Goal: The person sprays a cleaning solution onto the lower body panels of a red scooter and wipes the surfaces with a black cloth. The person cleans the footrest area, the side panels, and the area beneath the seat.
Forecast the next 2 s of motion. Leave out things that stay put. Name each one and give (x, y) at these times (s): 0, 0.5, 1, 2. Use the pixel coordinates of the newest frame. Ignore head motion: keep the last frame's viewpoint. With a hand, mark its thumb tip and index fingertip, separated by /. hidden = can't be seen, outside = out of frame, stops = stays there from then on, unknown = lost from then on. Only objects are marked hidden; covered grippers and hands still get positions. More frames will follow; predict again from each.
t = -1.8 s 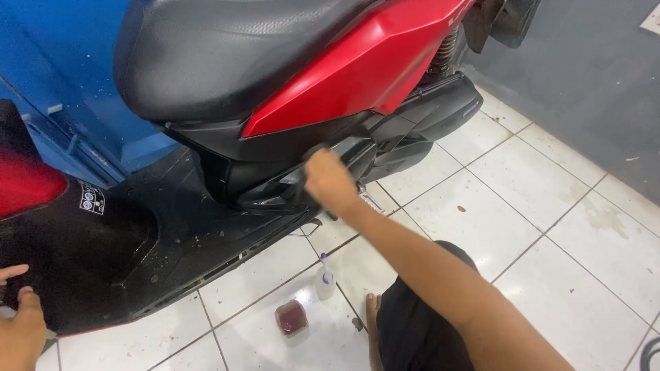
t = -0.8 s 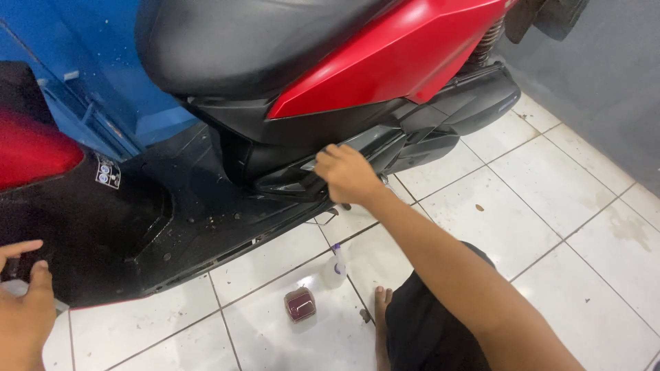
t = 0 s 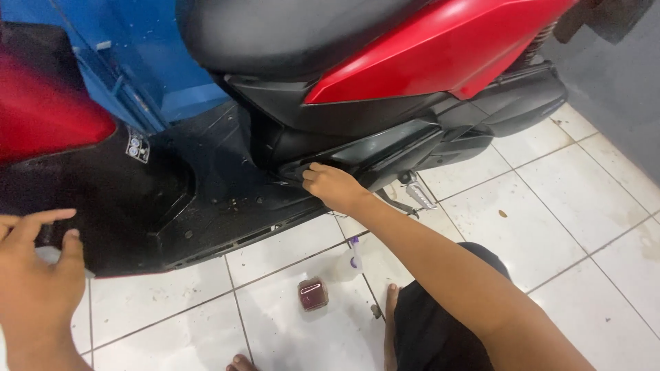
black cloth: (312, 167) (320, 175) (271, 170) (348, 174)
right hand: (322, 184)/(312, 189) (334, 192)/(320, 196) (289, 188)/(275, 187) (355, 189)/(353, 191)

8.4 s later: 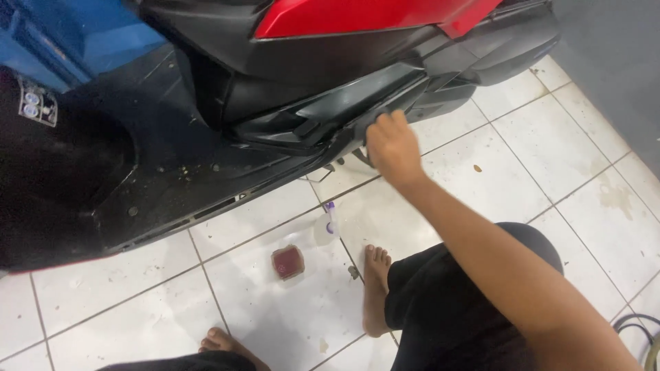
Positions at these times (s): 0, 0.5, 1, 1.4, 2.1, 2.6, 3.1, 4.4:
black cloth: (371, 122) (272, 184) (244, 193) (188, 218) (190, 193) (171, 186) (200, 174) outside
right hand: (368, 133)/(369, 144) (285, 195)/(284, 195) (258, 208)/(240, 207) (209, 233)/(186, 229) (200, 217)/(186, 195) (177, 203)/(176, 192) (209, 201)/(197, 186) outside

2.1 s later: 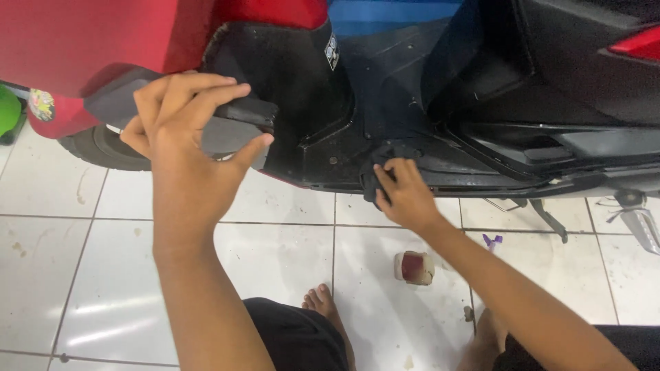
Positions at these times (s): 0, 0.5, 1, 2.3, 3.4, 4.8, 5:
black cloth: (379, 165) (361, 151) (390, 151) (274, 58) (266, 55) (290, 48) (253, 68)
left hand: (276, 141)/(255, 93) (279, 144)/(256, 97) (273, 143)/(257, 96) (242, 132)/(116, 76) (243, 129)/(126, 78) (242, 137)/(125, 82) (240, 135)/(126, 82)
right hand: (376, 190)/(375, 165) (360, 168)/(360, 158) (385, 178)/(382, 161) (261, 67)/(253, 47) (260, 62)/(248, 42) (279, 56)/(280, 47) (248, 70)/(244, 53)

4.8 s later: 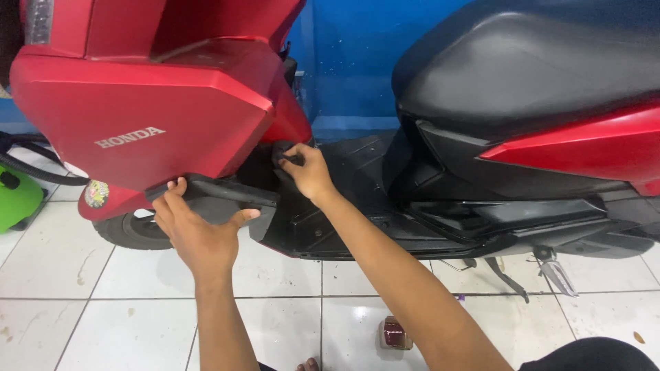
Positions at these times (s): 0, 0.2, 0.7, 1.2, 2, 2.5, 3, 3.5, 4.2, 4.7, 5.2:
black cloth: (286, 156) (262, 170) (263, 172) (283, 180) (287, 183) (302, 183) (294, 155) (279, 161) (279, 188) (279, 195) (283, 210)
right hand: (278, 161)/(278, 155) (259, 171)/(256, 161) (267, 182)/(267, 173) (280, 186)/(282, 183) (286, 192)/(289, 185) (301, 188)/(307, 184) (291, 164)/(296, 159) (275, 169)/(276, 162) (276, 195)/(274, 191) (278, 202)/(278, 201) (274, 215)/(274, 215)

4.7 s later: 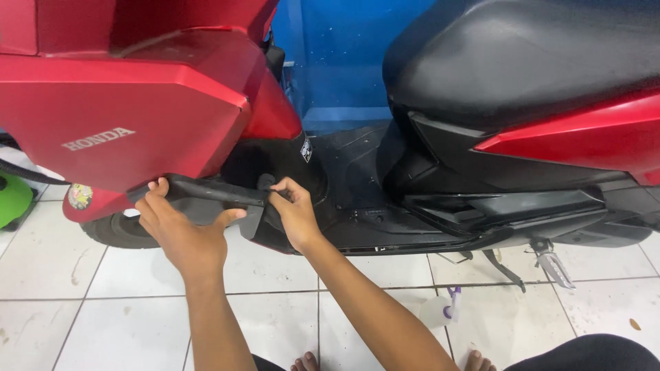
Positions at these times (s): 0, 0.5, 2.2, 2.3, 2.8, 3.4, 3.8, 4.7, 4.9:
black cloth: (269, 190) (273, 205) (365, 226) (352, 224) (324, 227) (281, 218) (281, 176) (347, 198) (380, 192)
left hand: (235, 210)/(166, 181) (235, 212)/(165, 180) (249, 211)/(162, 182) stops
right hand: (268, 197)/(268, 196) (265, 210)/(265, 210) (356, 242)/(355, 239) (346, 240)/(345, 238) (323, 233)/(321, 227) (278, 222)/(276, 216) (277, 191)/(276, 190) (354, 208)/(346, 205) (384, 207)/(379, 205)

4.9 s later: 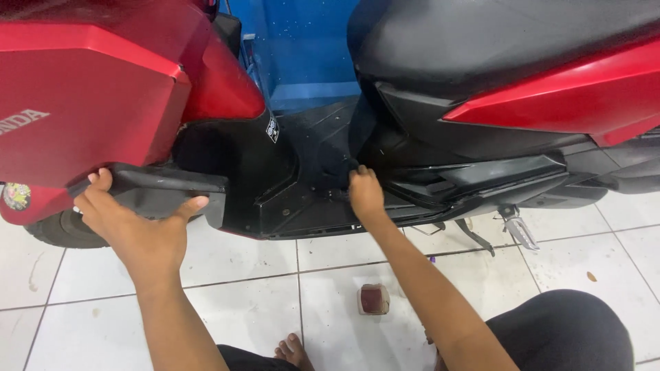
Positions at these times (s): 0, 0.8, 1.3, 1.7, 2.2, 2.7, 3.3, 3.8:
black cloth: (353, 169) (343, 178) (335, 194) (340, 189) (360, 131) (358, 127) (357, 143) (463, 125)
right hand: (357, 184)/(352, 182) (340, 197)/(336, 197) (342, 206)/(337, 202) (356, 192)/(346, 183) (365, 139)/(362, 141) (356, 145)/(356, 148) (357, 156)/(358, 163) (476, 129)/(471, 126)

